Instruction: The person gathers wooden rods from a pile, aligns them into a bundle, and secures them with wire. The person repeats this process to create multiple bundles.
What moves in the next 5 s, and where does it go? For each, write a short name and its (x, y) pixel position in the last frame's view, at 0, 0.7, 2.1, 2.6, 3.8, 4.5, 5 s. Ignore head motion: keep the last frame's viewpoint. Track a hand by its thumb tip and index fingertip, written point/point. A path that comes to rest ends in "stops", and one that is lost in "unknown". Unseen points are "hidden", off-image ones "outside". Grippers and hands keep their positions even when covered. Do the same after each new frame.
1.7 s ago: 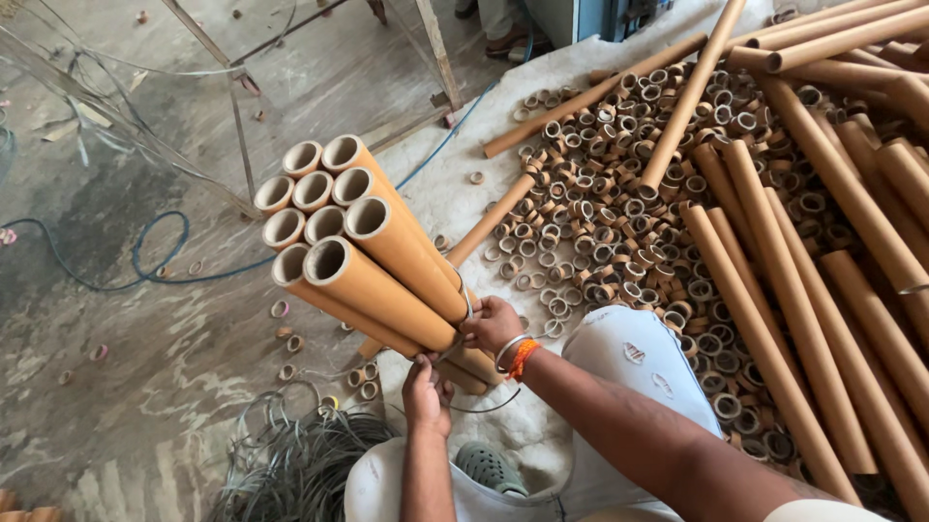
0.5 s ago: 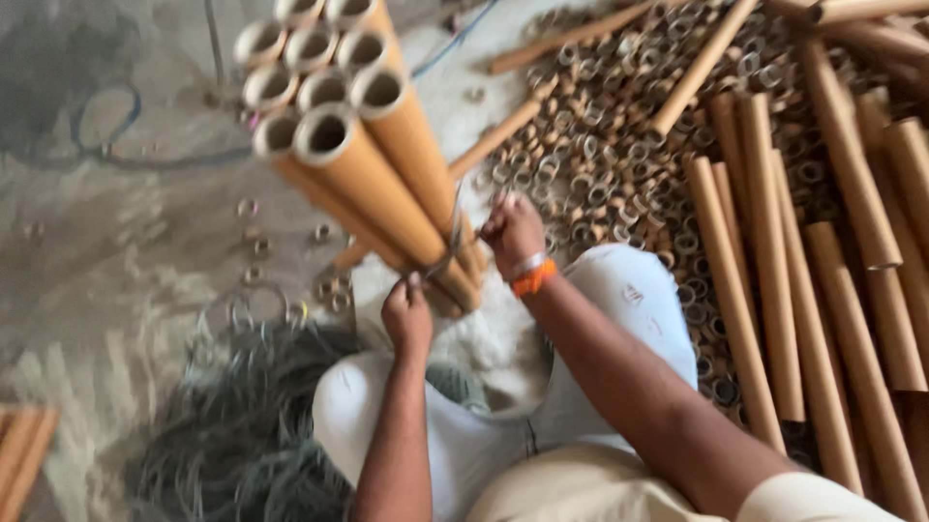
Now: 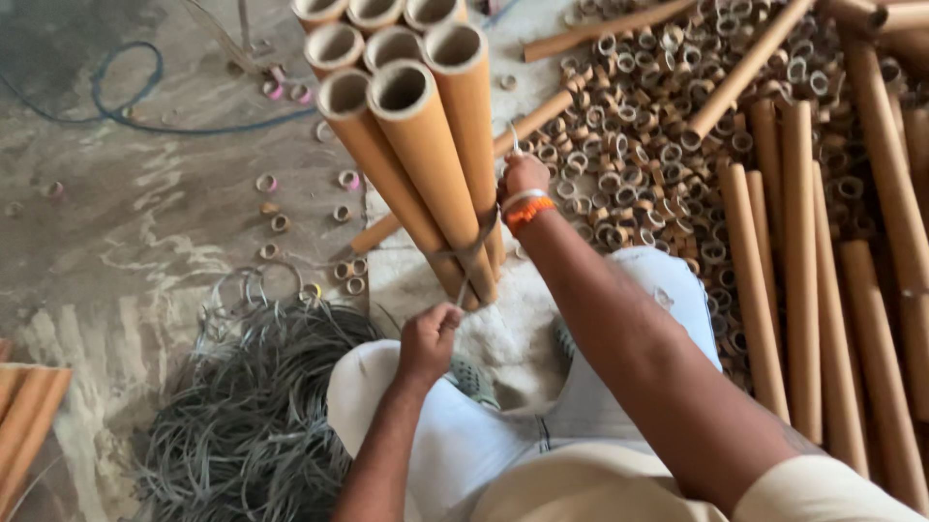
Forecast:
bundle of brown cardboard tubes: (424, 152) (428, 135) (407, 178) (406, 162) (422, 170) (432, 160) (425, 153)
grey tying strap: (476, 246) (479, 246) (483, 254) (476, 262) (484, 283) (496, 265) (489, 264)
left hand: (464, 304)/(461, 308) (505, 293)/(495, 300) (438, 297)/(433, 289) (445, 306)/(455, 310) (515, 359)/(511, 354) (482, 303)/(492, 297) (480, 306)/(489, 276)
right hand: (512, 149)/(509, 151) (522, 140)/(522, 144) (501, 254)/(506, 257) (492, 305)/(484, 303) (495, 307)/(481, 298) (502, 288)/(501, 290) (496, 282)/(491, 290)

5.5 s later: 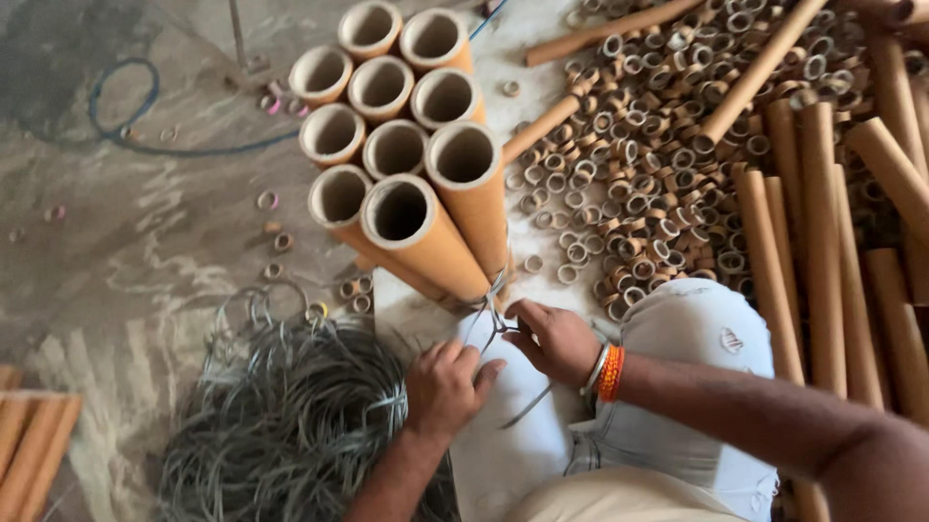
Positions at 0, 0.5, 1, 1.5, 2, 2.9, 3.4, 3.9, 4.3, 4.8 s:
bundle of brown cardboard tubes: (421, 181) (430, 181) (418, 183) (422, 168) (432, 156) (448, 161) (480, 176) (418, 198) (410, 182) (423, 175)
grey tying strap: (491, 304) (487, 305) (484, 303) (495, 285) (500, 279) (508, 278) (508, 278) (491, 285) (481, 292) (476, 306)
left hand: (499, 361)/(470, 367) (430, 366)/(419, 369) (499, 379)/(506, 354) (501, 326)/(504, 293) (499, 328)/(486, 327) (391, 210)/(315, 97) (581, 64)/outside (456, 82)/(419, 14) (301, 193)/(208, 141) (486, 296)/(409, 270)
right hand: (510, 342)/(512, 327) (526, 282)/(535, 277) (501, 355)/(482, 334) (516, 293)/(511, 317) (515, 324)/(508, 311) (550, 206)/(543, 167) (528, 188)/(521, 190) (492, 202)/(487, 210) (485, 212)/(478, 207) (489, 215)/(478, 206)

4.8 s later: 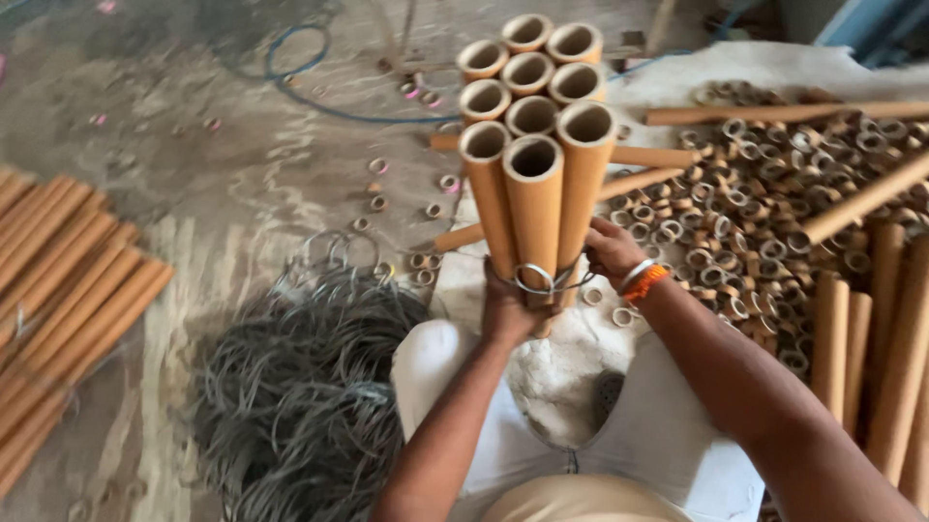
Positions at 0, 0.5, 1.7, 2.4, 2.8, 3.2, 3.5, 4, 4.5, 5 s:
bundle of brown cardboard tubes: (534, 174) (450, 252) outside hidden hidden hidden hidden hidden hidden hidden
grey tying strap: (549, 287) (479, 292) outside hidden hidden hidden hidden hidden hidden hidden
brown cardboard tube: hidden hidden hidden hidden (750, 512) (738, 414) (732, 366) (720, 266) (567, 181) (519, 230)
left hand: (554, 290)/(497, 244) (520, 313)/(504, 304) (417, 238)/(420, 236) (592, 334)/(588, 324) (577, 326)/(574, 314) (522, 335)/(519, 300) unknown
right hand: (577, 228)/(568, 219) (497, 309)/(482, 258) (563, 350)/(543, 314) (641, 306)/(648, 275) (732, 346)/(742, 342) (663, 455)/(673, 450) (676, 436)/(690, 432) (707, 312)/(731, 304) (551, 177)/(572, 154) (518, 291)/(532, 291)

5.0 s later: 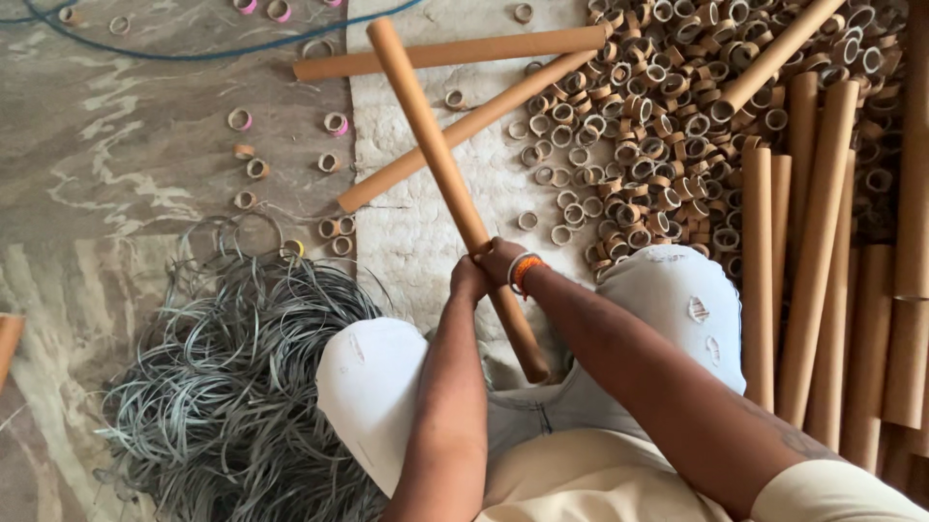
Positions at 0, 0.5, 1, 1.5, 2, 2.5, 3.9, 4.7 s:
brown cardboard tube: (457, 203) (457, 209) (454, 196) (460, 204) (494, 211) (494, 217) (444, 185) (439, 177)
brown cardboard tube: (775, 486) (775, 486) (775, 486) (775, 486) (712, 420) (745, 139) (474, 187) (467, 188)
left hand: (494, 262)/(486, 256) (483, 272)/(462, 263) (488, 260)/(461, 254) (500, 280)/(486, 259) (510, 288)/(500, 273) (539, 257)/(529, 233) (501, 273)/(468, 256) (491, 253)/(470, 249)
right hand: (474, 259)/(488, 252) (477, 285)/(484, 269) (472, 256)/(479, 233) (621, 185)/(622, 164) (674, 392)/(685, 384) (647, 131)/(681, 98) (497, 253)/(510, 232) (492, 263)/(498, 244)

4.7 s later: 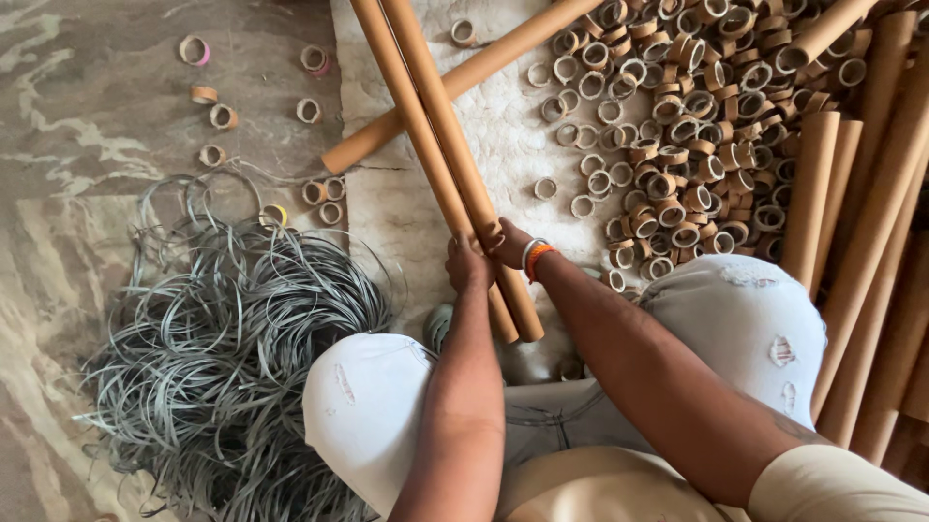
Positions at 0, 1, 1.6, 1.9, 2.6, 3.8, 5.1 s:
brown cardboard tube: (433, 162) (449, 163) (461, 172) (468, 181) hidden (432, 190) (440, 204)
brown cardboard tube: (462, 160) (463, 150) (463, 150) (463, 150) (463, 150) (479, 171) (457, 184)
brown cardboard tube: (803, 225) (803, 225) (757, 223) (742, 89) (437, 164) (456, 174) (433, 190)
brown cardboard tube: (868, 246) (868, 246) (868, 246) (868, 246) (868, 246) (868, 246) (751, 231)
left hand: (490, 240)/(465, 233) (507, 285)/(498, 265) (519, 283)/(515, 266) (530, 274)/(522, 258) (476, 222)/(464, 216) (473, 246)/(452, 227) (495, 257)/(482, 244)
right hand: (490, 248)/(496, 224) (704, 213)/(713, 199) (704, 327)/(729, 322) (692, 222)/(704, 209) (461, 257)/(470, 243) (488, 273)/(502, 234) (728, 342)/(756, 344)

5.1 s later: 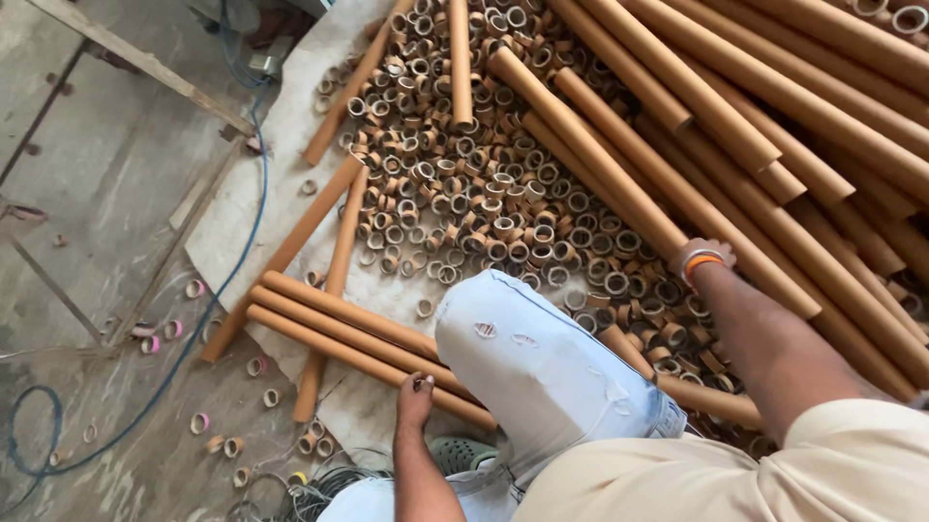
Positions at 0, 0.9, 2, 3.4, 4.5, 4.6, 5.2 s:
brown cardboard tube: (370, 367) (358, 392) (370, 386) (364, 385) (367, 374) (367, 382) (358, 370)
brown cardboard tube: (617, 181) (498, 92) (374, 330) (353, 294) (418, 305) (413, 320) (413, 309)
brown cardboard tube: (283, 258) (283, 258) (283, 258) (200, 278) (22, 379) stops
left hand: (433, 369)/(424, 366) (443, 351)/(432, 342) (412, 372)/(412, 371) (413, 387)/(391, 397) (423, 384)/(397, 396) (423, 384)/(397, 395) (420, 385)/(385, 391)
right hand: (666, 271)/(696, 251) (517, 256)/(534, 240) (443, 391)/(449, 371) (377, 353)/(388, 337) (467, 357)/(468, 334) stops

